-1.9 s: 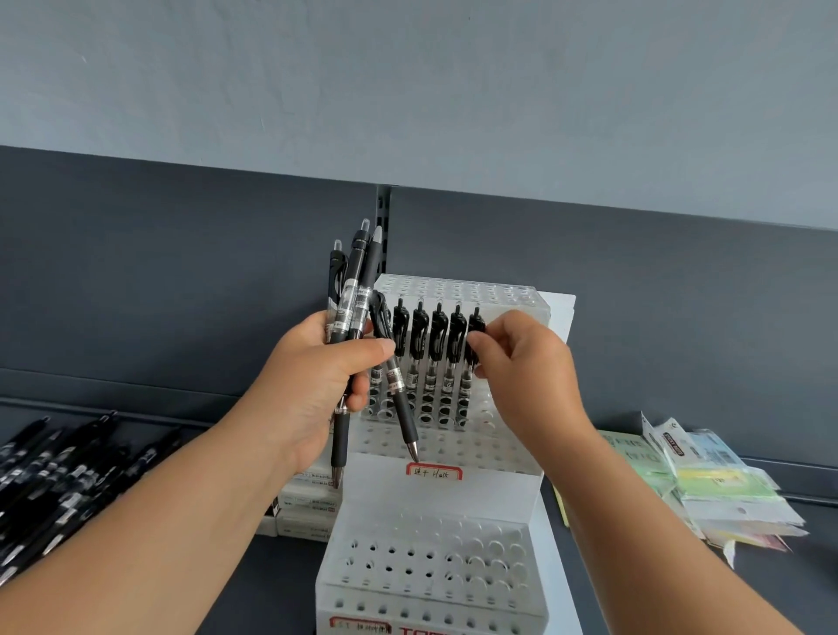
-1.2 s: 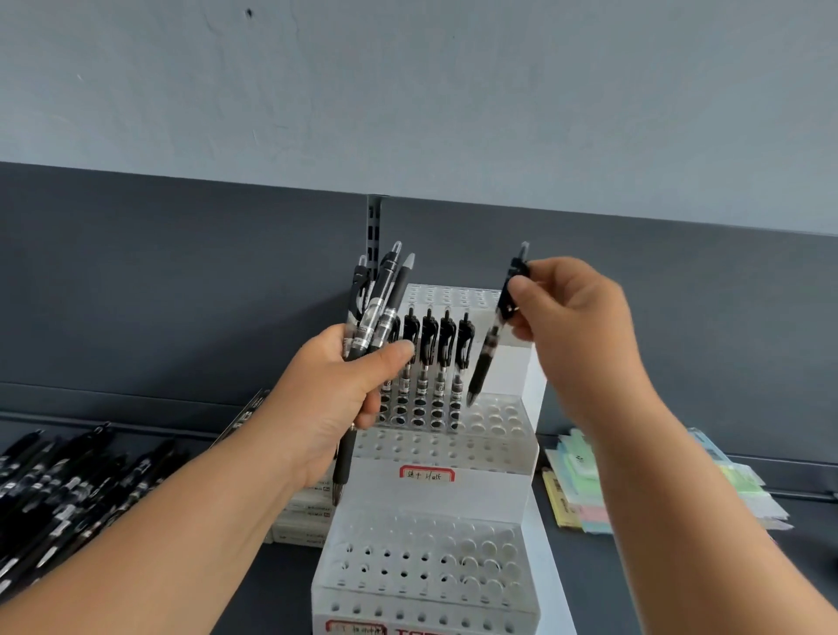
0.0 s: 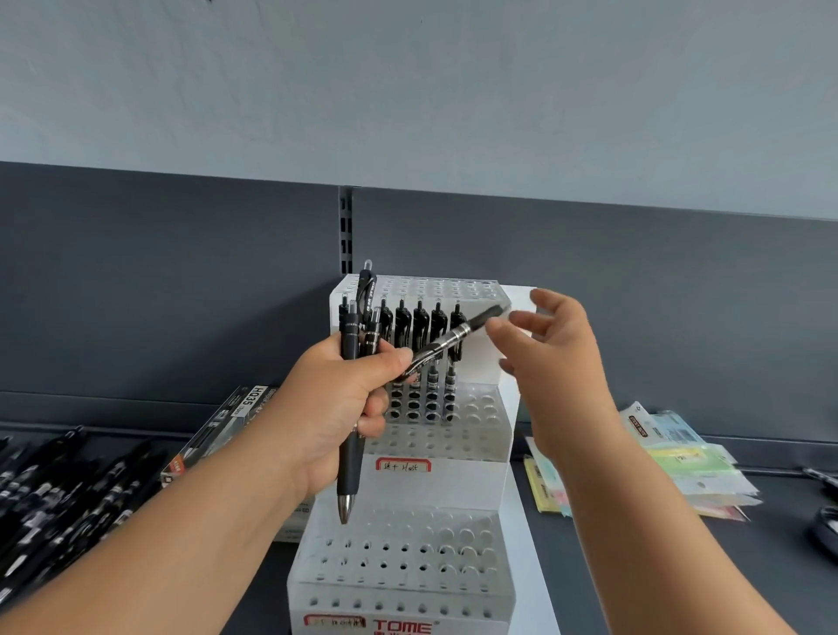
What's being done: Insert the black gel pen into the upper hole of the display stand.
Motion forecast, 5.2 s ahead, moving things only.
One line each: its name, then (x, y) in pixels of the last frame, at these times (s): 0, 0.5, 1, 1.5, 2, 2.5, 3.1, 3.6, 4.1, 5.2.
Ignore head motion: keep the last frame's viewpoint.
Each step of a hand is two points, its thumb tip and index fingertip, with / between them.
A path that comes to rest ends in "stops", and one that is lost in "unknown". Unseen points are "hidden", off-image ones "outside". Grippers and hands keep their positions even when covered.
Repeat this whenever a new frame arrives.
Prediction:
black gel pen: (445, 342) (450, 319) (478, 320) (485, 322) (473, 345) (470, 345) stops
black gel pen: hidden hidden hidden hidden hidden (432, 379) (520, 315) (477, 350) stops
black gel pen: hidden hidden hidden hidden (394, 339) (412, 349) (409, 341) (405, 340) (420, 306) (339, 339)
black gel pen: hidden hidden (353, 409) (354, 415) (367, 433) (374, 441) (372, 424) (366, 426) (309, 394) (272, 399)
left hand: (408, 360)/(394, 357) (407, 314)/(405, 338) (398, 333)/(400, 357) (400, 342)/(405, 367) (412, 357)/(418, 374) (425, 371)/(424, 381) (415, 355)/(425, 370) (412, 355)/(425, 374) (331, 325)/(352, 335) (291, 323)/(310, 328)
right hand: (492, 317)/(520, 293) (465, 324)/(451, 316) (488, 297)/(480, 297) (497, 295)/(493, 304) (477, 320)/(479, 319) (467, 316)/(452, 313) (543, 275)/(527, 268) (498, 323)/(502, 303) (455, 271)/(442, 272) (340, 326)/(354, 344)

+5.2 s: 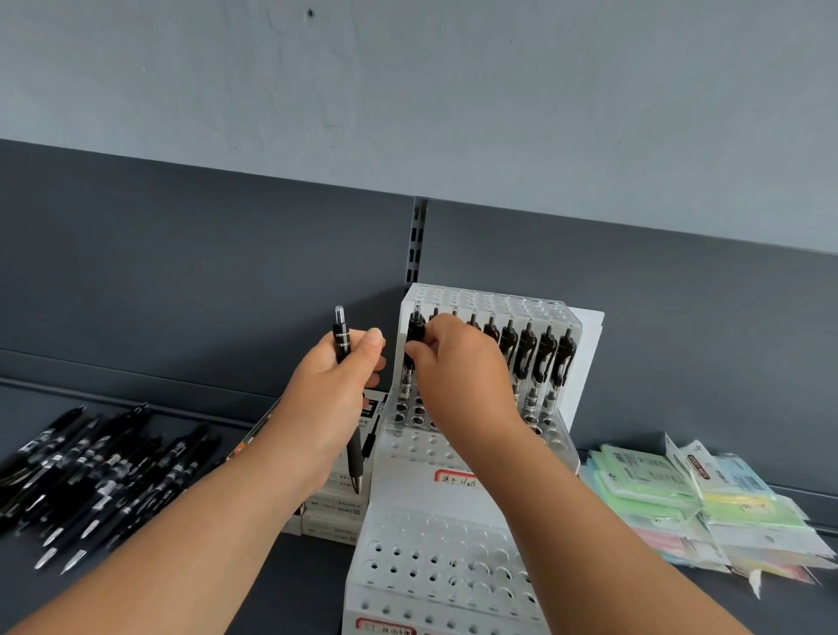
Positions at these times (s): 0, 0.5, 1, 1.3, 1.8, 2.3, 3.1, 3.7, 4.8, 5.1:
black gel pen: (348, 399) (385, 407) (467, 313) (432, 346) (429, 351) hidden hidden hidden hidden hidden
black gel pen: hidden hidden hidden hidden hidden hidden hidden hidden (61, 454) (36, 425)
black gel pen: hidden hidden hidden hidden hidden hidden hidden hidden (51, 381) (103, 378)
black gel pen: hidden hidden hidden hidden hidden hidden hidden hidden (3, 441) (46, 446)
left hand: (373, 328)/(387, 334) (404, 323)/(415, 310) (410, 430)/(411, 379) (404, 427)/(412, 378) (404, 429)/(412, 379) (300, 410)/(301, 347) outside (30, 455)/(28, 424) (64, 400)/(58, 398) (108, 405)/(137, 395)
right hand: (413, 334)/(424, 353) (374, 407)/(376, 405) (469, 299)/(467, 307) (433, 332)/(438, 348) (425, 356)/(435, 373) (375, 333)/(386, 343) (94, 479)/(163, 434) (129, 480)/(179, 443) (134, 404)/(136, 406) (138, 362)/(136, 366)

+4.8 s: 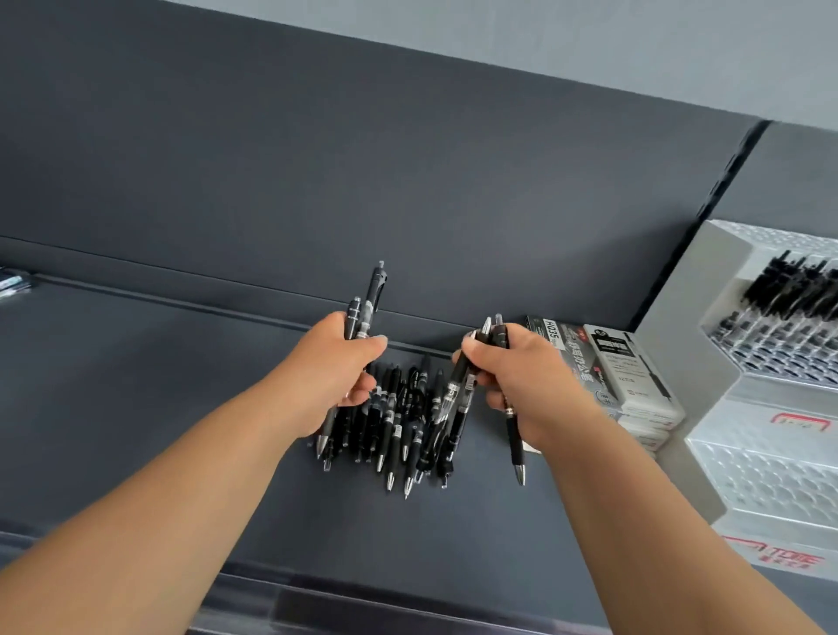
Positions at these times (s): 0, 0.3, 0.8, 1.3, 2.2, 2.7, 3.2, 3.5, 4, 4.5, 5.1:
black gel pen: (509, 401) (569, 379) (750, 393) outside outside outside outside stops
black gel pen: (365, 318) (484, 321) (651, 304) outside (807, 304) (793, 310) (823, 291) outside (814, 286) (820, 294) outside
black gel pen: (338, 377) (445, 388) (613, 379) (787, 401) (774, 394) (767, 394) (787, 376) (812, 366) (787, 366) (789, 371) (830, 386)
left hand: (381, 337)/(375, 336) (507, 350)/(515, 339) (683, 342)/(669, 319) outside outside/(821, 336) (834, 340)/(817, 342) outside outside outside/(831, 311) outside outside
right hand: (463, 344)/(465, 346) (523, 306)/(524, 310) (736, 308)/(712, 314) outside outside outside outside outside outside outside/(837, 316) outside

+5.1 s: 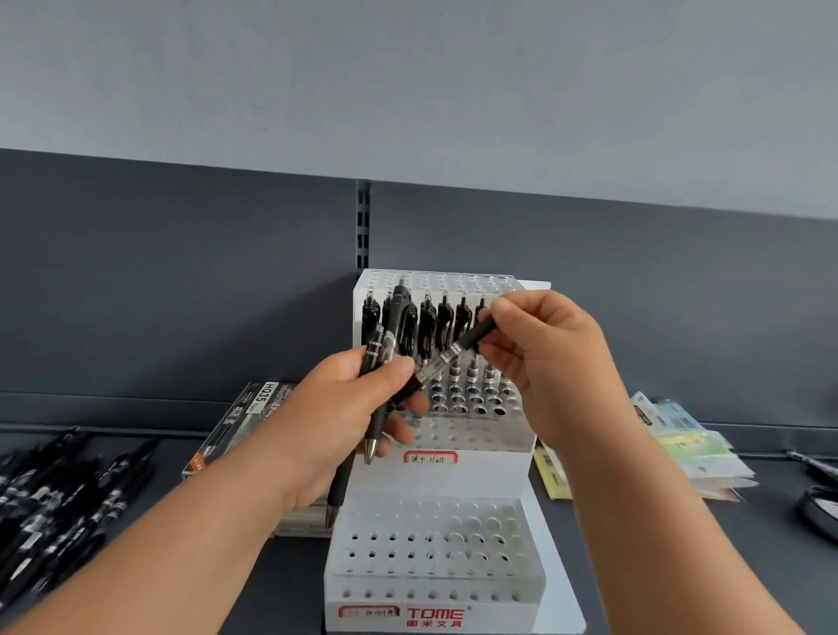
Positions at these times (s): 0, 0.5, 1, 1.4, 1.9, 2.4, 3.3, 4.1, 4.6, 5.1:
black gel pen: (443, 360) (424, 384) (413, 528) (413, 528) (387, 536) (414, 456) (470, 288) (443, 345) stops
black gel pen: (388, 356) (392, 323) (372, 315) (395, 320) (381, 319) (364, 315) (380, 295) (418, 314) (496, 291) (463, 342)
black gel pen: (356, 422) (365, 395) (369, 402) (370, 404) (360, 372) (340, 392) (343, 361) (362, 392) (359, 386) (372, 387)
left hand: (411, 360)/(424, 372) (419, 353)/(421, 355) (402, 355)/(406, 357) (413, 352)/(420, 359) (396, 360)/(402, 369) (383, 345)/(391, 351) (383, 311)/(400, 317) (408, 335)/(414, 342) (398, 321)/(408, 327) (392, 315)/(399, 343)
right hand: (493, 307)/(493, 307) (424, 372)/(408, 379) (422, 349)/(409, 359) (418, 334)/(412, 340) (374, 545)/(372, 513) (424, 451)/(419, 447) (470, 265)/(467, 257) (461, 302)/(463, 314) (515, 242)/(507, 247) (465, 318)/(477, 327)

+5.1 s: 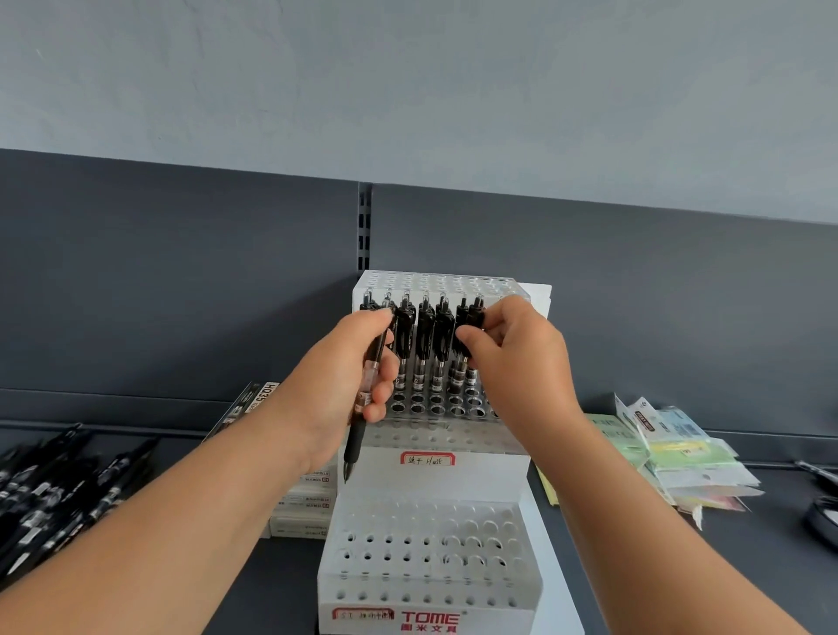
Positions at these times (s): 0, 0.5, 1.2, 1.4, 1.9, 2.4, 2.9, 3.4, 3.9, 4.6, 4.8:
black gel pen: (369, 386) (393, 383) (405, 384) (412, 382) (505, 321) (486, 347) (480, 345) (460, 347) hidden hidden hidden
left hand: (390, 314)/(397, 342) (412, 345)/(425, 339) (419, 331)/(440, 334) (428, 332)/(445, 336) (422, 347)/(431, 351) (462, 296)/(458, 303) (480, 285)/(458, 297) (407, 285)/(402, 252) (124, 338)/(121, 270) outside outside
right hand: (464, 319)/(477, 328) (463, 318)/(477, 340) (450, 312)/(444, 316) (457, 315)/(453, 304) (541, 266)/(540, 262) (499, 310)/(496, 307) (490, 323)/(492, 329) (481, 305)/(483, 290) (170, 359)/(216, 283) (38, 483)/(113, 452) (23, 507)/(112, 478)

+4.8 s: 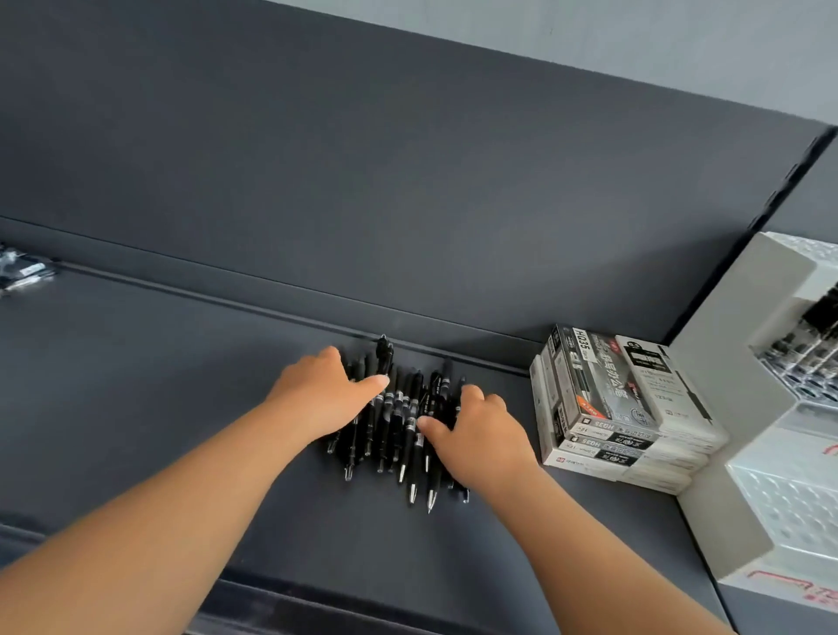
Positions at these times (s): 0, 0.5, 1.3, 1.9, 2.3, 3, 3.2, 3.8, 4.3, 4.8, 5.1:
black gel pen: hidden hidden (576, 377) outside outside outside outside outside stops
black gel pen: hidden hidden (581, 348) outside outside outside outside outside outside outside outside
bunch of black gel pens: (354, 419) (355, 425) (471, 375) outside outside outside outside outside outside outside outside
left hand: (385, 374)/(334, 357) (389, 391)/(357, 388) (533, 360)/(503, 353) outside outside outside outside outside outside outside outside
right hand: (421, 415)/(462, 398) (421, 418)/(453, 414) (543, 338)/(535, 353) outside outside outside outside outside outside outside outside

